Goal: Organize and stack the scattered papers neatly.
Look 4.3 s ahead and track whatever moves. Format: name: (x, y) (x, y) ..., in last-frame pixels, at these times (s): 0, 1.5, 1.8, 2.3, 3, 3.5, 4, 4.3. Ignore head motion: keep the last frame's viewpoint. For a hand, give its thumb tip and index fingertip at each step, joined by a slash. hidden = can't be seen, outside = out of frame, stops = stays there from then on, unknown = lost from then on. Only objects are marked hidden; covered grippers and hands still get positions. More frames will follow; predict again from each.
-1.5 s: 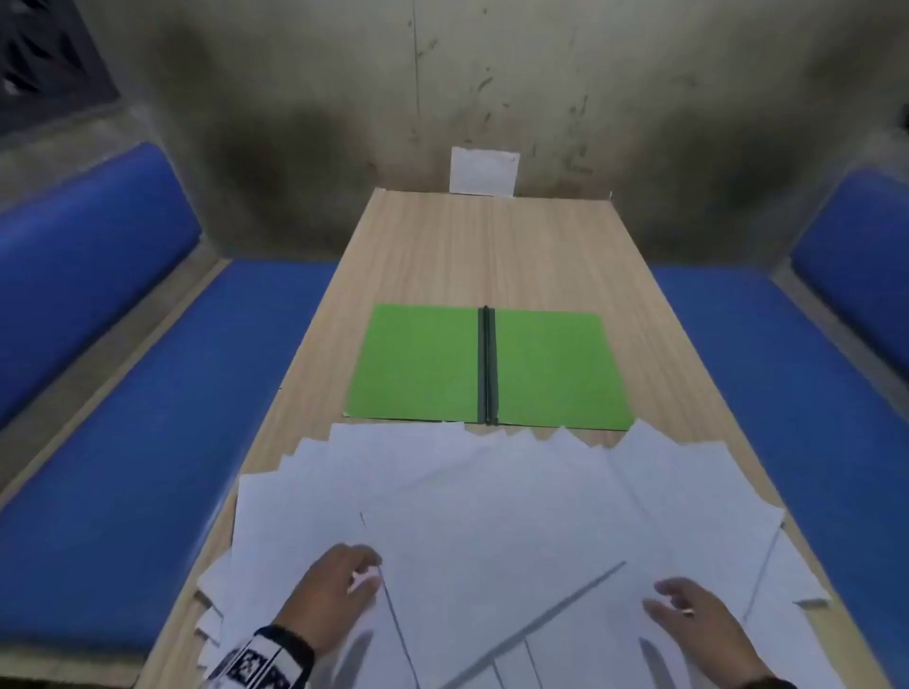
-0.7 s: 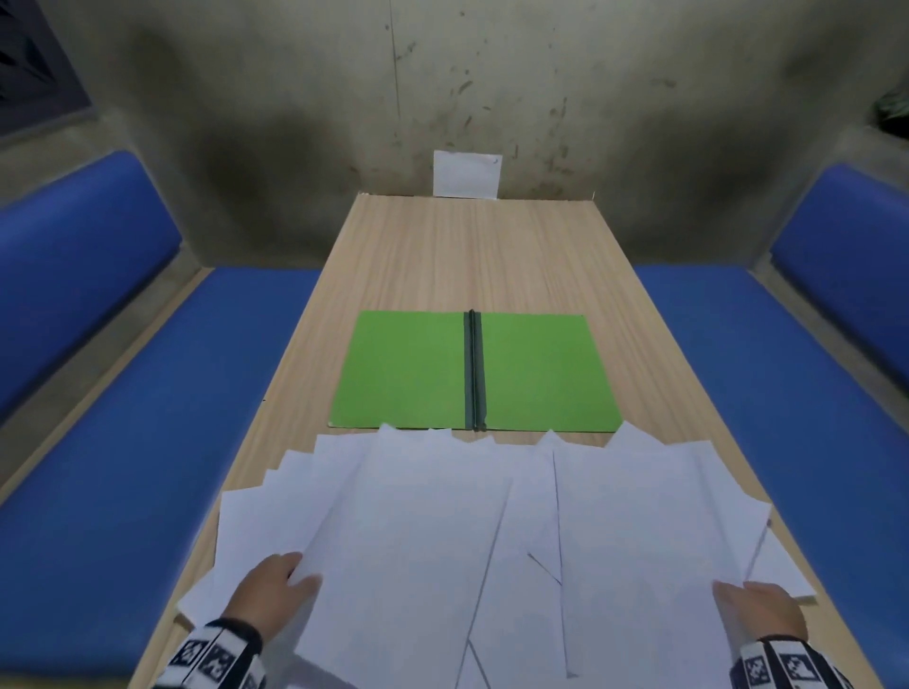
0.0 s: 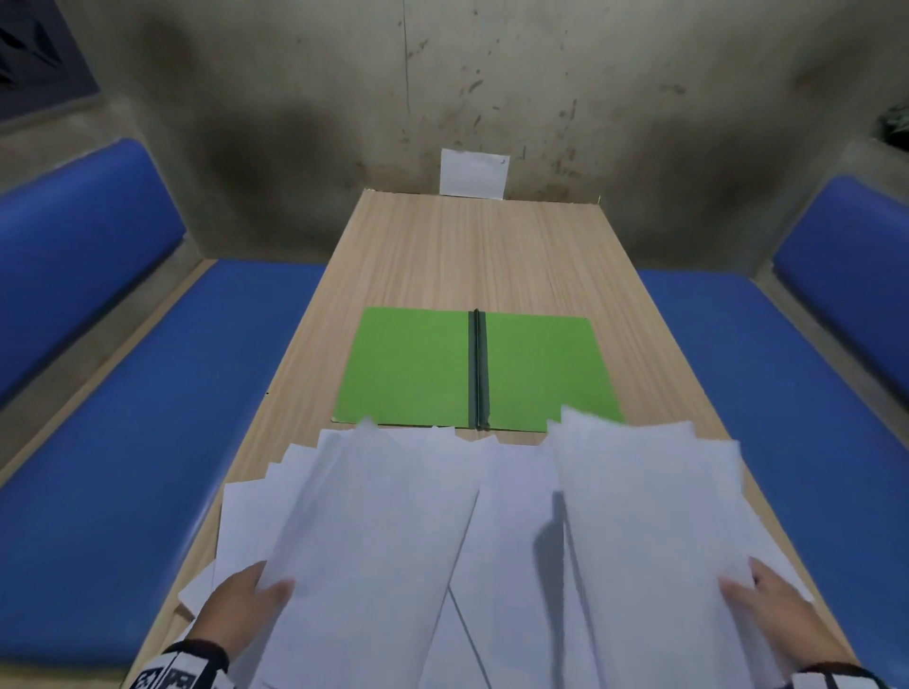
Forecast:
stack of white papers: (372, 561) (387, 538) (392, 534) (427, 499) (497, 467) (485, 514) (476, 512) (479, 521)
bunch of white sheets: (656, 554) (687, 576) (752, 542) (566, 471) hidden hidden hidden hidden
left hand: (290, 576)/(288, 572) (316, 556)/(314, 540) (319, 547)/(322, 525) (416, 537)/(412, 504) (412, 533)/(410, 512) (426, 551)/(400, 480) (359, 428)/(365, 421) (437, 534)/(429, 502)
right hand: (722, 579)/(716, 563) (803, 636)/(794, 642) (812, 579)/(799, 561) (620, 508)/(608, 481) (553, 526)/(548, 511) (557, 517)/(549, 481) (558, 477)/(551, 471) (523, 533)/(524, 506)

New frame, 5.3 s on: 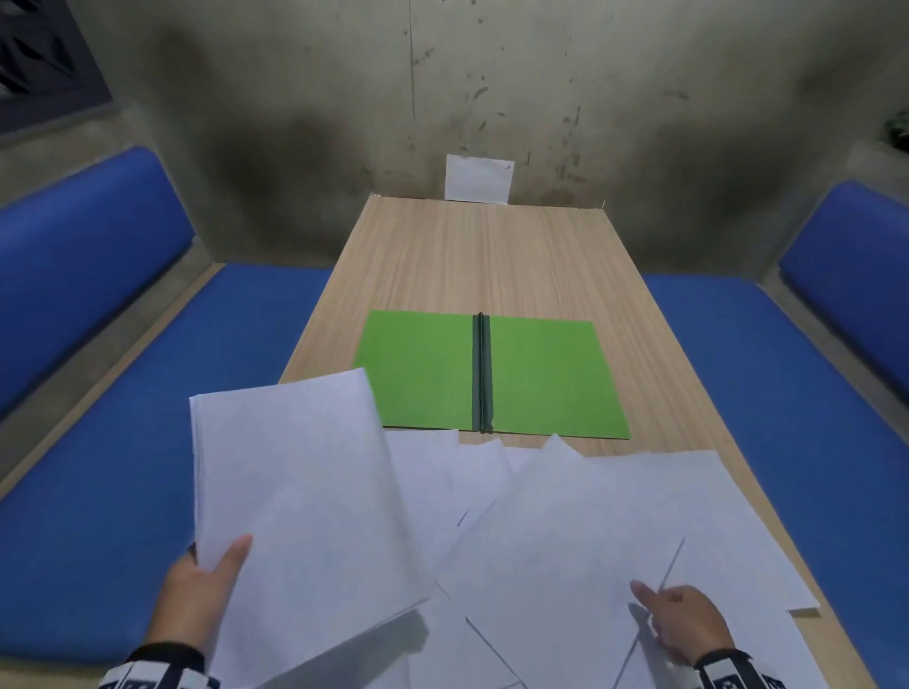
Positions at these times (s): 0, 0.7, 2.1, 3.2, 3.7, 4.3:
stack of white papers: (305, 519) (306, 575) (358, 573) (358, 557) (350, 499) (424, 545)
bunch of white sheets: (561, 568) (571, 591) (591, 555) (633, 512) (621, 464) hidden
left hand: (252, 535)/(238, 531) (246, 587)/(234, 594) (301, 578)/(282, 567) (293, 529)/(296, 517) (288, 508)/(282, 482) (361, 540)/(338, 534)
right hand: (626, 581)/(649, 614) (660, 606)/(650, 607) (677, 557)/(664, 550) (702, 516)/(699, 515) (658, 492)/(643, 495) (494, 579)/(495, 563)

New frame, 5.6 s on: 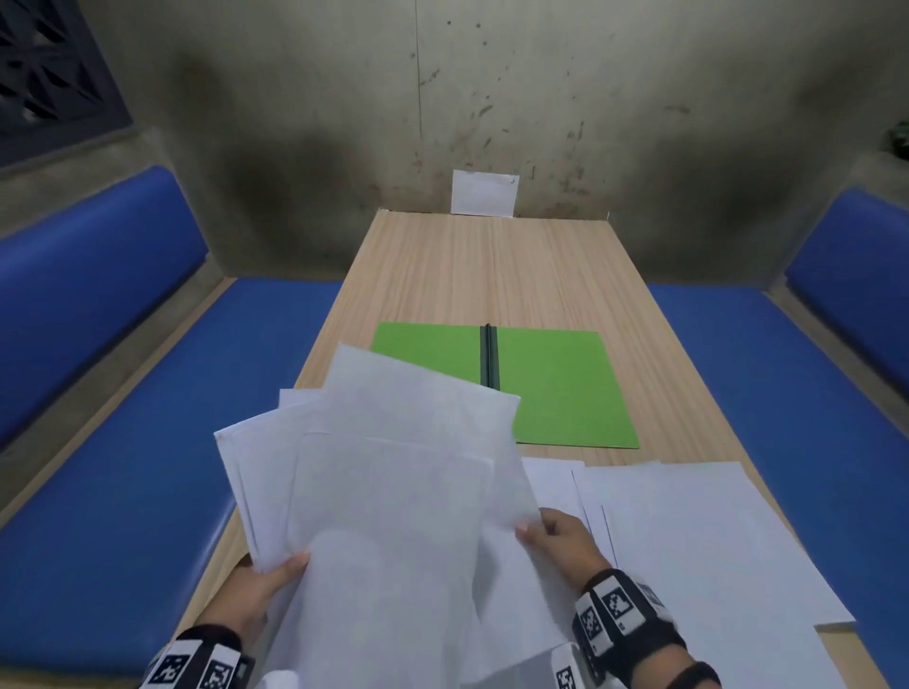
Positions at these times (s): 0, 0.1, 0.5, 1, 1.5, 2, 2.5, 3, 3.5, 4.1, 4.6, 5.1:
stack of white papers: (384, 519) (363, 519) (369, 514) (463, 502) (483, 493) (463, 467) (450, 512) (463, 505) (454, 524) (438, 495) (403, 565) (448, 575)
left hand: (313, 553)/(314, 551) (296, 548)/(299, 545) (319, 535)/(320, 529) (369, 487)/(385, 504) (391, 536)/(381, 496) (376, 472)/(388, 424) (386, 429)/(361, 408) (408, 537)/(403, 507) (369, 440)/(384, 457) (394, 514)/(386, 528) (354, 572)/(348, 566) (405, 576)/(393, 570)
right hand: (519, 528)/(515, 526) (551, 504)/(544, 498) (586, 462)/(579, 451) (503, 540)/(493, 530) (535, 508)/(530, 470) (525, 456)/(528, 435) (503, 461)/(522, 433) (504, 526)/(509, 497) (539, 448)/(530, 484) (543, 550)/(546, 542) (738, 655)/(819, 682) (788, 660)/(806, 672)

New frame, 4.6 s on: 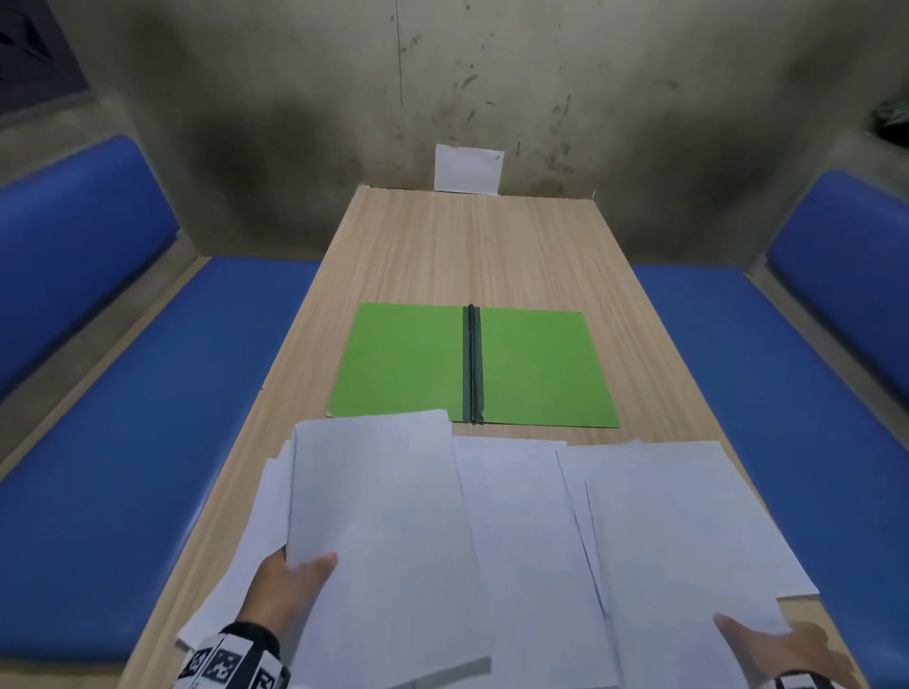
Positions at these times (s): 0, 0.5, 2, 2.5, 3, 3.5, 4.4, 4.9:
stack of white papers: (384, 547) (429, 555) (440, 519) (421, 545) (428, 531) (427, 523) (415, 506) (472, 516)
bunch of white sheets: (682, 554) (687, 561) (719, 438) (557, 514) (656, 464) (542, 536) (657, 450) hidden
left hand: (333, 556)/(327, 549) (385, 558)/(373, 552) (400, 519)/(398, 498) (420, 539)/(411, 532) (360, 531)/(355, 516) (387, 503)/(394, 492) (342, 507)/(345, 501) (399, 499)/(405, 492)
right hand: (709, 625)/(784, 646) (757, 628)/(772, 639) (834, 486)/(819, 495) (634, 521)/(621, 510) (723, 464)/(729, 478) (587, 499)/(611, 518) (721, 447)/(719, 448) (542, 497)/(542, 494)

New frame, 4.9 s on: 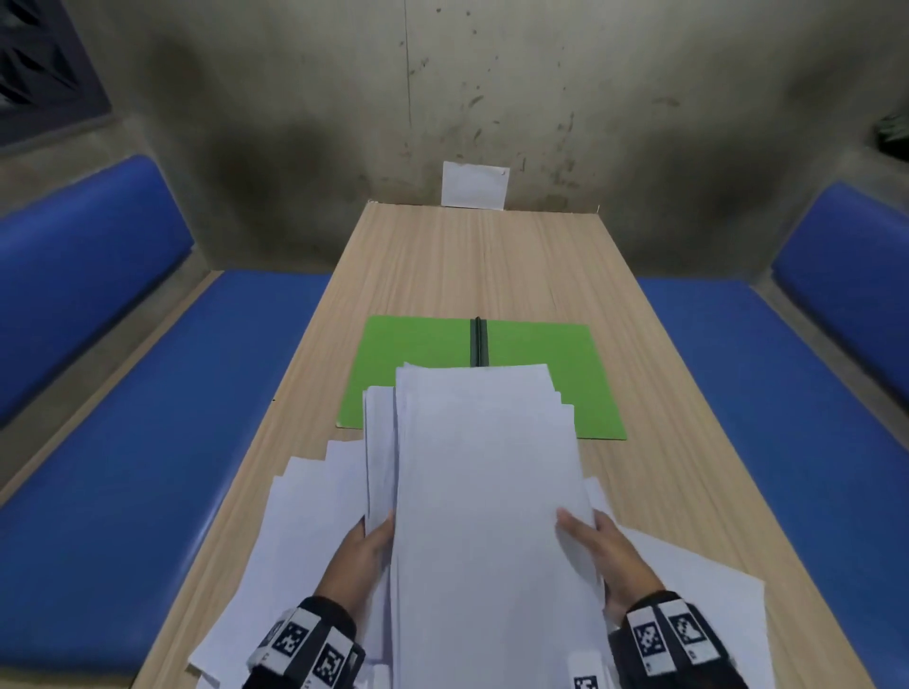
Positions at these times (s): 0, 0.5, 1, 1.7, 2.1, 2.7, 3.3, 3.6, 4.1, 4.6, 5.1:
stack of white papers: (480, 526) (484, 431) (474, 498) (475, 511) (421, 459) (304, 528) (368, 560) (369, 563) (369, 568) (353, 570) (392, 566)
bunch of white sheets: hidden hidden hidden hidden (534, 584) (496, 575) (536, 571) (529, 562) (657, 458) (516, 471) hidden
left hand: (409, 508)/(414, 501) (428, 492)/(407, 479) (391, 474)/(405, 440) (426, 537)/(410, 512) (371, 480)/(362, 498) (268, 547)/(248, 554) (312, 572)/(300, 583) (314, 577)/(309, 583) (313, 584)/(303, 587) (327, 587)/(303, 597) (356, 587)/(335, 586)
right hand: (549, 506)/(550, 505) (542, 483)/(539, 468) (553, 477)/(541, 449) (513, 527)/(521, 506) (558, 505)/(562, 497) (530, 559)/(533, 528) (588, 559)/(614, 539) (588, 559)/(589, 552) (731, 473)/(724, 469) (573, 498)/(573, 485) (460, 560)/(458, 548)

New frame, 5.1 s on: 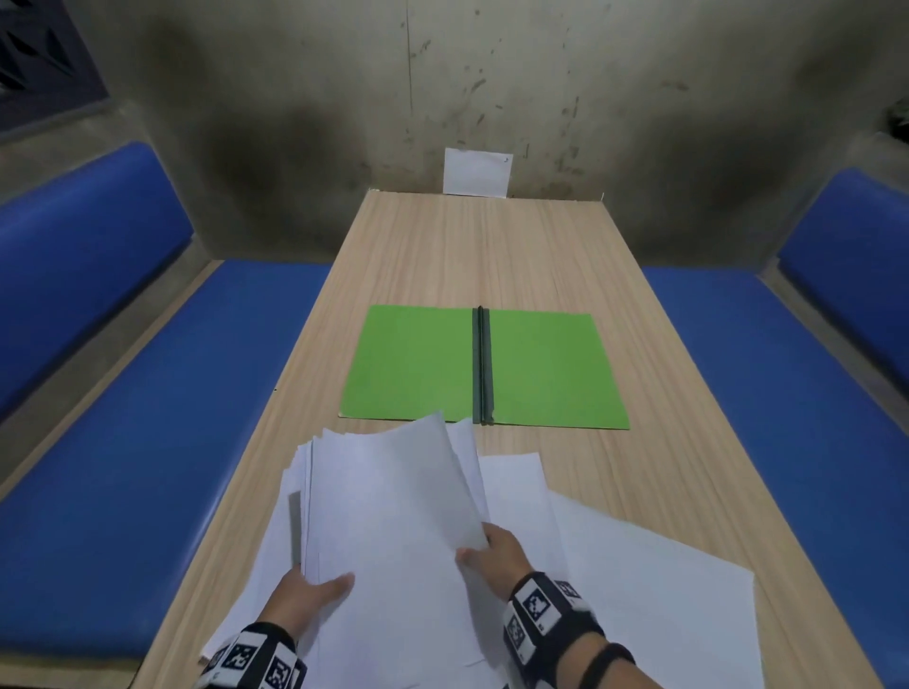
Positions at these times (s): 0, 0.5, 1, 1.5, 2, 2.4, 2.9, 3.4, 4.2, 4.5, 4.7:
stack of white papers: (395, 554) (429, 475) (451, 495) (360, 474) (340, 561) (374, 578) (369, 583) (359, 574) (366, 534) (375, 531) (380, 524)
loose white sheets: (523, 504) (523, 504) (523, 504) (523, 504) (517, 568) (507, 573) (596, 562) (637, 602) (667, 594) (647, 590) (595, 599)
left hand: (359, 575)/(338, 574) (366, 518)/(353, 510) (398, 533)/(385, 495) (296, 477)/(286, 479) (279, 552)/(270, 550) (308, 567)/(287, 570) (298, 576)/(278, 576) (287, 554)/(267, 553) (295, 510)/(291, 499) (300, 503)/(298, 494) (301, 494)/(298, 489)
right hand: (463, 549)/(460, 536) (485, 509)/(483, 488) (506, 495)/(514, 452) (565, 552)/(577, 521) (564, 556)/(567, 557) (531, 572)/(548, 566) (674, 559)/(688, 553) (730, 627)/(747, 598) (775, 586)/(764, 568) (734, 534)/(718, 515) (625, 568)/(653, 530)

